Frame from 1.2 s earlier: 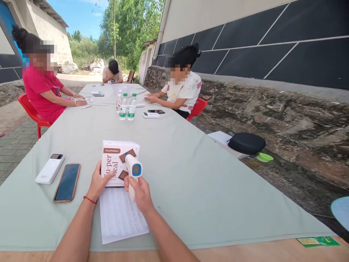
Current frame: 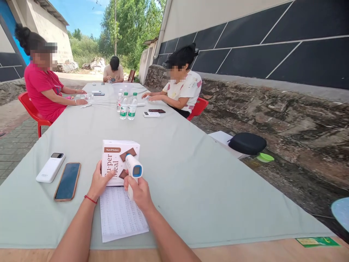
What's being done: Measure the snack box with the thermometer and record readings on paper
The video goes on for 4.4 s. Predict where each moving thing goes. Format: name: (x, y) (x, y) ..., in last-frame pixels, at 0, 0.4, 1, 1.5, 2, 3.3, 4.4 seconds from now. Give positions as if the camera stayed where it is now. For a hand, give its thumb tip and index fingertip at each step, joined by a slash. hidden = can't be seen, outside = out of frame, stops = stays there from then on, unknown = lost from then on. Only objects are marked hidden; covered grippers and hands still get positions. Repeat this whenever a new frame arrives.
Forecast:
white snack box with chocolate pictures: (119, 162) (118, 162) (119, 162) (107, 154) (108, 151) (105, 149) (105, 149)
white and blue infrared thermometer: (134, 173) (135, 174) (147, 180) (156, 176) (163, 179) stops
black pen: (116, 188) (116, 188) (116, 188) (116, 188) (122, 180) (120, 176) (122, 175)
left hand: (114, 170)/(108, 161) (113, 168)/(107, 160) (111, 168)/(105, 159) (105, 166)/(91, 157) (103, 168)/(93, 159) (104, 175)/(89, 156) (105, 175)/(89, 156)
right hand: (127, 176)/(124, 181) (130, 178)/(128, 184) (142, 188)/(139, 181) (155, 181)/(156, 175) (133, 183)/(135, 187) (110, 179)/(109, 179) (111, 180)/(111, 181)

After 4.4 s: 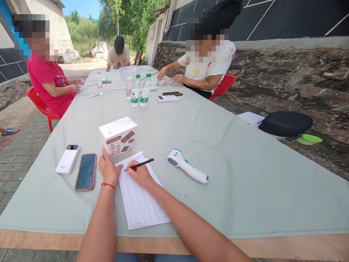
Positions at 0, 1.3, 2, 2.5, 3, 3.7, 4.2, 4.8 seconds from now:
white snack box with chocolate pictures: (118, 139) (118, 139) (118, 139) (116, 138) (121, 142) (130, 150) stops
white and blue infrared thermometer: (187, 166) (187, 166) (187, 166) (187, 166) (175, 158) (152, 160) (150, 158) (149, 159)
black pen: (139, 164) (139, 166) (140, 166) (121, 174) (124, 171) stops
left hand: (120, 165)/(102, 147) (120, 166)/(102, 147) (120, 166)/(102, 147) (116, 153)/(97, 143) unknown
right hand: (128, 170)/(127, 171) (128, 170)/(128, 171) (130, 168)/(129, 170) (138, 169)/(130, 166) (177, 168)/(180, 165) (144, 164)/(142, 172) (142, 161)/(139, 166) (141, 162)/(140, 168)

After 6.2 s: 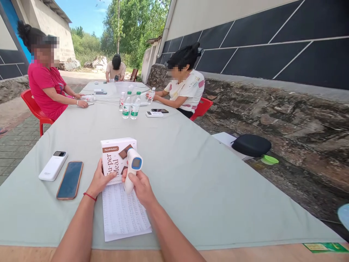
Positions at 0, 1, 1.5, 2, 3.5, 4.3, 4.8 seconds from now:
white snack box with chocolate pictures: (118, 160) (107, 153) (107, 151) stops
white and blue infrared thermometer: (133, 167) (152, 166) (156, 177) stops
black pen: (109, 181) (109, 181) (109, 181) (117, 172) (127, 176) stops
left hand: (117, 172)/(110, 158) (106, 164)/(93, 153) unknown
right hand: (129, 173)/(125, 176) (153, 173)/(154, 164) (134, 174)/(130, 169) (129, 173)/(125, 174) (119, 177)/(119, 178) stops

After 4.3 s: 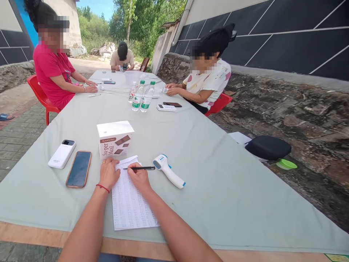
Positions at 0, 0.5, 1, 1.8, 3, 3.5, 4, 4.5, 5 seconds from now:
white snack box with chocolate pictures: (115, 140) (115, 140) (115, 140) (115, 140) (115, 139) (115, 141) (129, 153) stops
white and blue infrared thermometer: (168, 171) (168, 171) (168, 171) (168, 171) (161, 162) (166, 148) (150, 158) stops
black pen: (140, 168) (141, 168) (142, 168) (144, 171) (142, 193) stops
left hand: (116, 169)/(118, 162) (116, 169)/(118, 162) (116, 169)/(119, 163) (116, 169)/(119, 163) (114, 155)/(102, 143) (113, 152)/(106, 148) (125, 159)/(117, 154) stops
right hand: (129, 168)/(128, 170) (130, 169)/(129, 171) (131, 168)/(130, 168) (132, 166)/(129, 164) (163, 172)/(165, 168) (157, 158)/(158, 154) (141, 162)/(139, 171) (140, 162)/(136, 170) (139, 162)/(136, 170)

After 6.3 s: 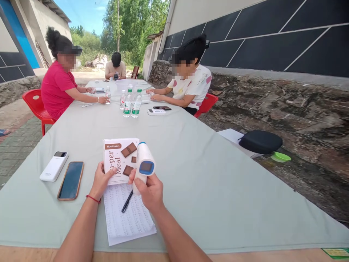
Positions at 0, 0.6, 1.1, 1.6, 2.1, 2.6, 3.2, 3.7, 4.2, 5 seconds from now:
white snack box with chocolate pictures: (121, 161) (119, 158) (100, 150) (104, 149) (107, 149) stops
white and blue infrared thermometer: (143, 165) (149, 162) (154, 166) (157, 175) stops
black pen: (127, 202) (127, 202) (127, 202) (125, 198) (138, 168) (131, 179) (131, 180) (132, 180) (133, 178) (135, 180)
left hand: (116, 167)/(110, 162) (113, 166)/(107, 160) (101, 161)/(89, 155) unknown
right hand: (133, 177)/(133, 177) (140, 171)/(140, 166) (159, 174)/(159, 170) (140, 187)/(133, 189) (139, 173)/(141, 174) (126, 180)/(125, 180) (125, 181)/(124, 182) stops

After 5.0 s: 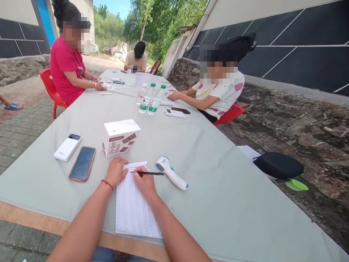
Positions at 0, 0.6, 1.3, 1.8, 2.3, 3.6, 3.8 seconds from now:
white snack box with chocolate pictures: (121, 138) (121, 138) (121, 138) (119, 137) (114, 136) (134, 151) (133, 151)
white and blue infrared thermometer: (171, 173) (171, 173) (171, 173) (165, 165) (173, 153) (157, 159) (157, 159)
black pen: (148, 173) (150, 172) (138, 171) (136, 170) (136, 170) hidden hidden
left hand: (125, 169)/(128, 165) (125, 169)/(128, 165) (122, 163)/(126, 160) (116, 151)/(101, 139) (114, 147)/(105, 143) (129, 159)/(124, 150) (129, 158)/(124, 150)
right hand: (135, 173)/(135, 174) (137, 172)/(136, 174) (148, 171)/(144, 168) (165, 173)/(167, 167) (163, 161)/(163, 161) (143, 164)/(138, 167) (143, 164)/(138, 167)

